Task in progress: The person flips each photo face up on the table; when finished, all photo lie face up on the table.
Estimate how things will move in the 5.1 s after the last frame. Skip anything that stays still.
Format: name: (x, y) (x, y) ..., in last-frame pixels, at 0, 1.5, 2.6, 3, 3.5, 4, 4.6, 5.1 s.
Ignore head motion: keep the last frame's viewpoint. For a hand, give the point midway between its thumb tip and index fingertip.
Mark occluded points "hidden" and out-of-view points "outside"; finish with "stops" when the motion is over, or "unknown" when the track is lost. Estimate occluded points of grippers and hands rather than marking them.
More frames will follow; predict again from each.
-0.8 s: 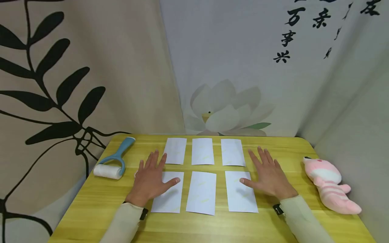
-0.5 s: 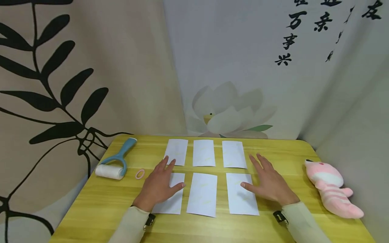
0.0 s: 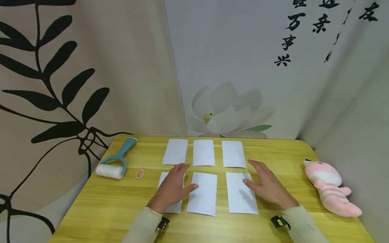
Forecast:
family portrait photo: (242, 193) (242, 193) (241, 191) (242, 190) (239, 189) (240, 186) (243, 185) (244, 185)
left hand: (189, 174) (225, 188) (226, 188) (230, 189) (233, 183) (238, 179) (244, 183) (226, 177)
right hand: (242, 169) (243, 187) (241, 198) (240, 200) (235, 189) (236, 176) (240, 178) (243, 176)

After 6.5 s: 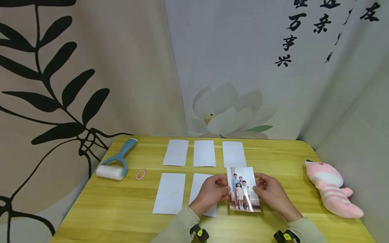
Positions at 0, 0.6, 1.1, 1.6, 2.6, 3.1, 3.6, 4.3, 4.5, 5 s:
left hand: (226, 183) (225, 184) (226, 186) (216, 185) (190, 181) (192, 180) (193, 181) (191, 183) (192, 185) (195, 185)
right hand: (249, 181) (246, 188) (246, 187) (240, 183) (212, 184) (208, 187) (203, 197) stops

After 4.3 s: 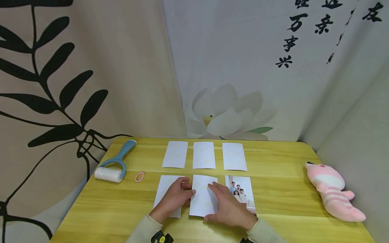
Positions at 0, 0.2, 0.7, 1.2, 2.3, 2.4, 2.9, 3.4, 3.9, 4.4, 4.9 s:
autumn dog photo: (204, 196) (204, 196) (204, 194) (205, 190) (209, 189) (209, 189) (208, 187) (207, 187) (206, 188) (206, 190) (204, 194)
left hand: (190, 185) (192, 188) (194, 188) (198, 180) (213, 185) (213, 185) (202, 179) (191, 177) (190, 181) (189, 183) (189, 185)
right hand: (203, 201) (203, 201) (203, 200) (204, 186) (208, 181) (209, 181) (211, 179) (211, 180) (211, 180) (214, 180) (213, 184)

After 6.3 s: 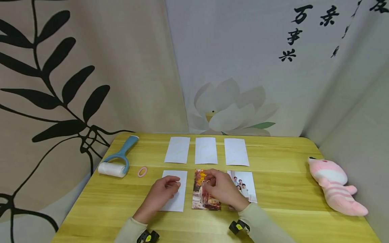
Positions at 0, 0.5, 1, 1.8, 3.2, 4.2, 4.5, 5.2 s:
family portrait photo: (171, 190) (171, 190) (171, 190) (173, 190) (171, 188) (178, 181) (181, 183) (183, 184)
left hand: (177, 181) (163, 180) (158, 180) (160, 180) (160, 182) (175, 171) (184, 176) (181, 177)
right hand: (199, 178) (186, 179) (178, 182) (171, 194) (170, 196) (177, 172) (181, 171) (187, 172)

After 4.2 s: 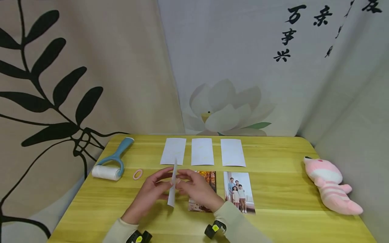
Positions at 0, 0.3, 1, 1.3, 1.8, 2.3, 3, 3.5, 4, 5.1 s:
family portrait photo: (173, 184) (177, 185) (179, 186) (178, 185) (172, 186) (168, 188) (166, 190) stops
left hand: (170, 173) (180, 178) (177, 179) (164, 177) (158, 180) (153, 182) (151, 186) (150, 185) (154, 180) (203, 159)
right hand: (173, 175) (176, 173) (183, 174) (184, 172) (179, 175) (179, 178) (176, 183) (175, 185) (177, 181) (217, 159)

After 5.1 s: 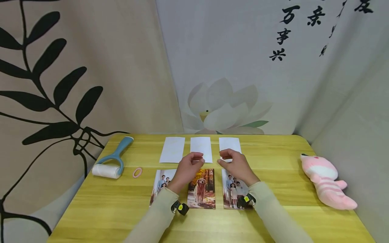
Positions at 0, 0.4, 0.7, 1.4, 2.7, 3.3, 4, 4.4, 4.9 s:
photo of man in dark sweater: (230, 150) (230, 150) (230, 150) (230, 149) (228, 144) (231, 142) stops
left hand: (201, 157) (213, 153) (217, 152) (219, 153) (221, 149) (229, 146) (233, 148) (220, 146) (217, 148)
right hand: (215, 157) (228, 151) (231, 152) (229, 156) (227, 151) (230, 142) (235, 140) stops

